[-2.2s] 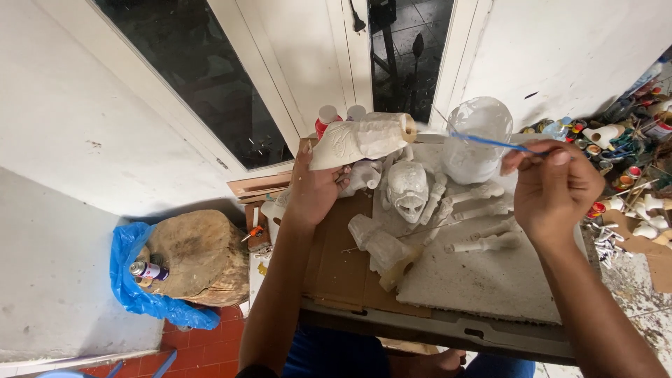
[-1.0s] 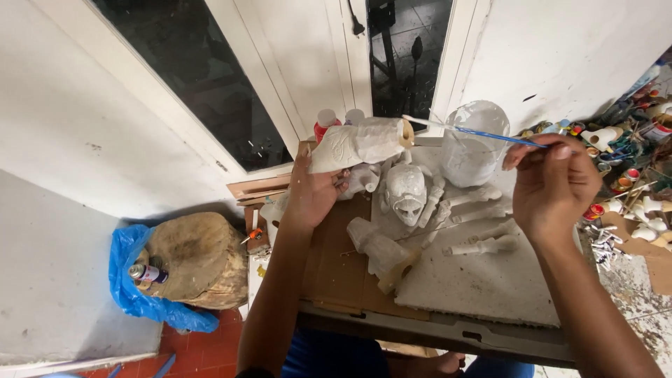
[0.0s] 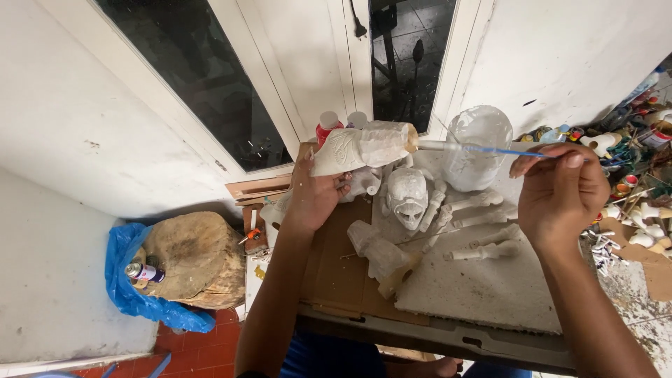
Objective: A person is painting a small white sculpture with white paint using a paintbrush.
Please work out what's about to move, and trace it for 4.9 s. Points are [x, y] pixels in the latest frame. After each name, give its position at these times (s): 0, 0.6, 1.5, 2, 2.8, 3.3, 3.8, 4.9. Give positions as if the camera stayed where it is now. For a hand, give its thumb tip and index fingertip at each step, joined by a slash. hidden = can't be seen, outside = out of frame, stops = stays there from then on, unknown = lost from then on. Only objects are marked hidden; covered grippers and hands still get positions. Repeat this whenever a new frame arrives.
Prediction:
white sculpture torso: [364, 147] [364, 149] [364, 147] [361, 146] [362, 147] [362, 147] [353, 141] [343, 143]
blue-handled paintbrush: [489, 150] [482, 160] [487, 149] [480, 152] [460, 156] [462, 148] [532, 115] [509, 145]
left hand: [315, 150]/[332, 147] [314, 153]/[332, 149] [314, 155]/[331, 147] [316, 154]/[321, 153] [313, 147]/[340, 145] [311, 149]/[349, 149] [302, 149]/[340, 144] [298, 156]/[328, 144]
right hand: [571, 156]/[545, 156] [571, 159]/[544, 160] [558, 163]/[531, 155] [560, 154]/[528, 156] [527, 154]/[501, 160] [517, 152]/[495, 155] [635, 120]/[593, 124] [529, 122]/[531, 142]

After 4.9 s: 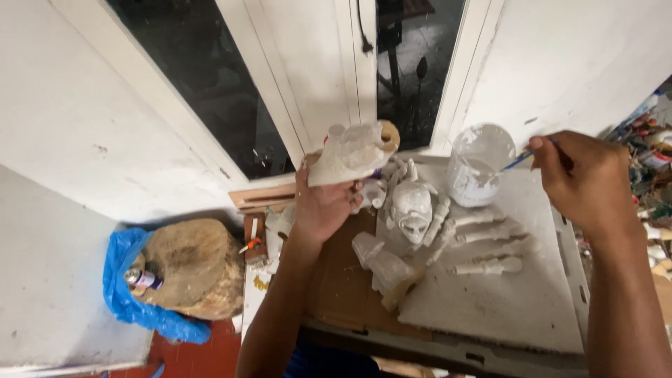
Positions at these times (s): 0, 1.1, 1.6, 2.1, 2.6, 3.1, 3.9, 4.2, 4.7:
white sculpture torso: [354, 153] [359, 152] [366, 154] stops
blue-handled paintbrush: [514, 162] [566, 116] [502, 144] [504, 140] [507, 139] [498, 140] [505, 145] [512, 156] [506, 144]
left hand: [309, 164]/[339, 154] [313, 163]/[348, 153] [324, 149]/[363, 153] [318, 157]/[358, 153] [320, 156]/[358, 153] [318, 160]/[358, 157] [319, 161]/[359, 158] [318, 155]/[357, 153] [314, 157]/[354, 151]
right hand: [534, 140]/[536, 159] [660, 114]/[622, 119] [602, 137]/[564, 141] [599, 132]/[576, 152] [609, 139]/[575, 147] [590, 145]/[555, 144] [614, 145]/[576, 155] [612, 143]/[577, 162] [594, 143]/[557, 147]

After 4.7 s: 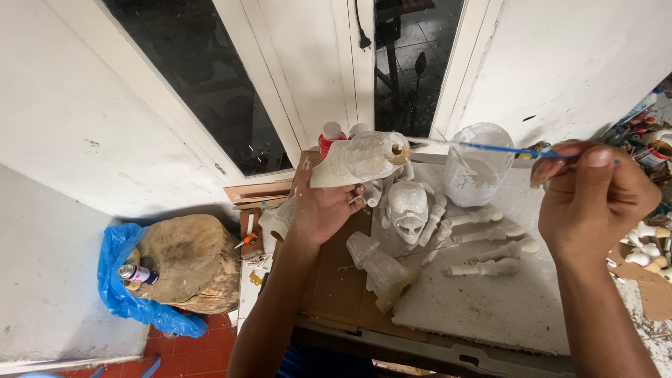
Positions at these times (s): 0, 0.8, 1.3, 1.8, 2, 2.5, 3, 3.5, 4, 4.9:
blue-handled paintbrush: [504, 149] [510, 146] [492, 152] [490, 161] [500, 160] [499, 160] [494, 166] [535, 144] [521, 144] [491, 153]
right hand: [596, 150]/[557, 153] [615, 149]/[577, 161] [579, 163]/[556, 156] [573, 179]/[543, 173] [589, 174]/[559, 173] [574, 168]/[550, 169] [570, 173]/[544, 170] [594, 135]/[570, 136] [574, 127]/[549, 137] [598, 144]/[567, 154]

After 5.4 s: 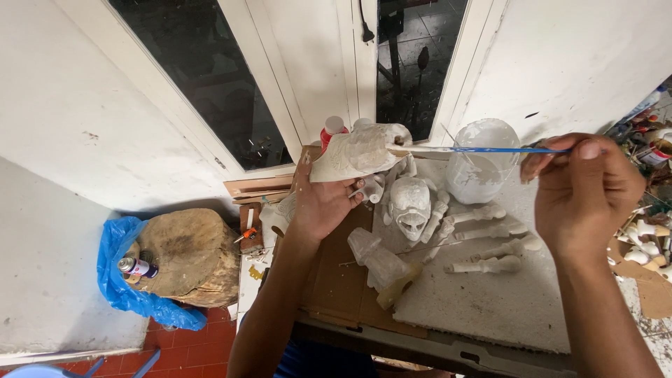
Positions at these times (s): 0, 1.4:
right hand: [580, 145]/[547, 147] [605, 144]/[571, 153]

